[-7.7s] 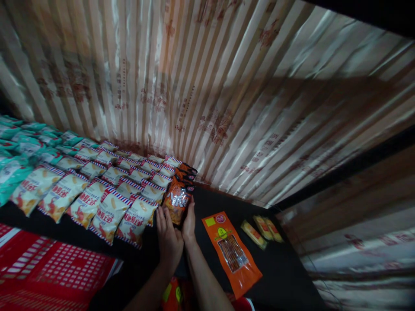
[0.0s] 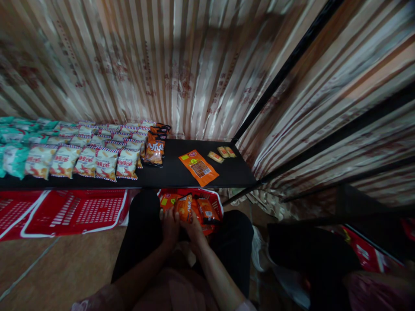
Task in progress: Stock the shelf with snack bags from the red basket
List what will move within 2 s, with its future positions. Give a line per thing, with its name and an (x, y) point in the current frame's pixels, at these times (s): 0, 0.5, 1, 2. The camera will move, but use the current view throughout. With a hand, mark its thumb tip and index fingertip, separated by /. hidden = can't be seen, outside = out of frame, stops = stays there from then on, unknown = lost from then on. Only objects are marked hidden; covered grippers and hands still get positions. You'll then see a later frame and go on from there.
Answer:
left hand: (176, 213)/(176, 208) (175, 213)/(180, 211) (176, 214)/(179, 211) (188, 226)/(182, 214)
right hand: (181, 222)/(188, 207) (180, 220)/(188, 207) (182, 219)/(183, 204) (195, 221)/(181, 213)

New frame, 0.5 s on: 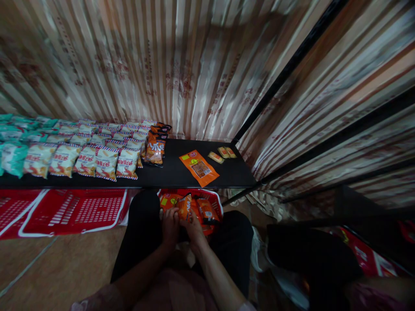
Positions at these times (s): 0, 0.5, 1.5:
left hand: (175, 213)/(180, 211) (176, 215)/(178, 211) (188, 226)/(182, 214)
right hand: (180, 220)/(188, 207) (183, 219)/(183, 205) (195, 221)/(182, 213)

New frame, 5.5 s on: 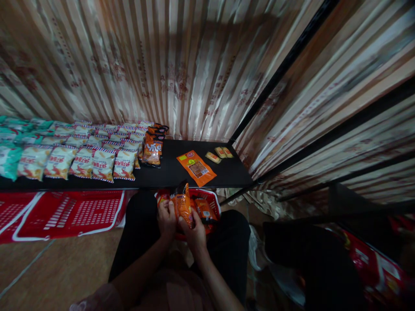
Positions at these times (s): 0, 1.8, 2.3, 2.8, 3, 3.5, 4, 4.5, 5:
orange and black snack bag: (184, 206) (178, 204) (178, 204) (178, 203) (179, 202) (177, 195) (171, 193) (167, 187) (163, 179)
left hand: (169, 203)/(170, 201) (173, 206)/(177, 211) (174, 203)/(177, 205) unknown
right hand: (182, 218)/(188, 207) (184, 221)/(179, 210) (185, 216)/(189, 207) (181, 218)/(183, 209) (180, 216)/(186, 206) (178, 207)/(185, 197) (172, 203)/(178, 196) (169, 192)/(170, 192) (164, 186)/(166, 182)

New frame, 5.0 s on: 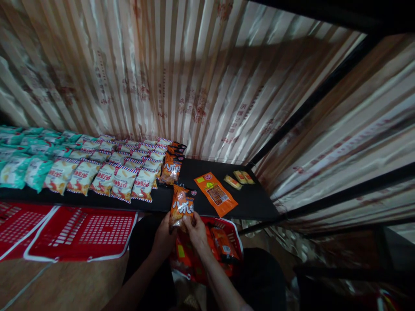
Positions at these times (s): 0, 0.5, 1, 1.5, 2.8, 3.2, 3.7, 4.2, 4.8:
orange and black snack bag: (182, 206) (180, 197) (175, 191) (171, 184) (170, 178) (169, 179) (169, 178) (170, 178) (171, 175)
left hand: (175, 227)/(173, 211) (170, 217)/(168, 202) (165, 209)/(164, 195) (164, 201)/(162, 190) (166, 202)/(164, 187) (166, 203)/(164, 187) (166, 202)/(164, 187) (168, 203)/(164, 187) (176, 188)/(176, 176)
right hand: (185, 216)/(185, 210) (181, 207)/(182, 202) (176, 200)/(178, 194) (174, 192)/(176, 187) (172, 186)/(176, 181) (171, 187)/(176, 181) (172, 186)/(176, 180) (174, 191)/(178, 185) (187, 181)/(185, 179)

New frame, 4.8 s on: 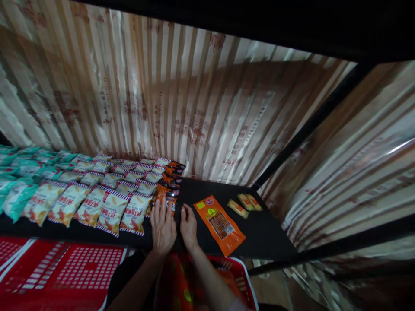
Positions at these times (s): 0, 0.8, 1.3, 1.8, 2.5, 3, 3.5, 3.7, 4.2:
left hand: (171, 218)/(171, 204) (174, 209)/(166, 195) (172, 209)/(166, 195) (172, 209)/(166, 195) (171, 208)/(165, 195) (170, 208)/(163, 195) (171, 209)/(162, 196) (170, 211)/(162, 196) (167, 210)/(161, 197)
right hand: (183, 209)/(182, 205) (179, 184)/(177, 182) (179, 185)/(178, 184) (179, 184)/(178, 181) (178, 186)/(178, 186) (178, 186)/(179, 183) (172, 199)/(173, 199) (175, 196)/(175, 196) (172, 199)/(176, 193)

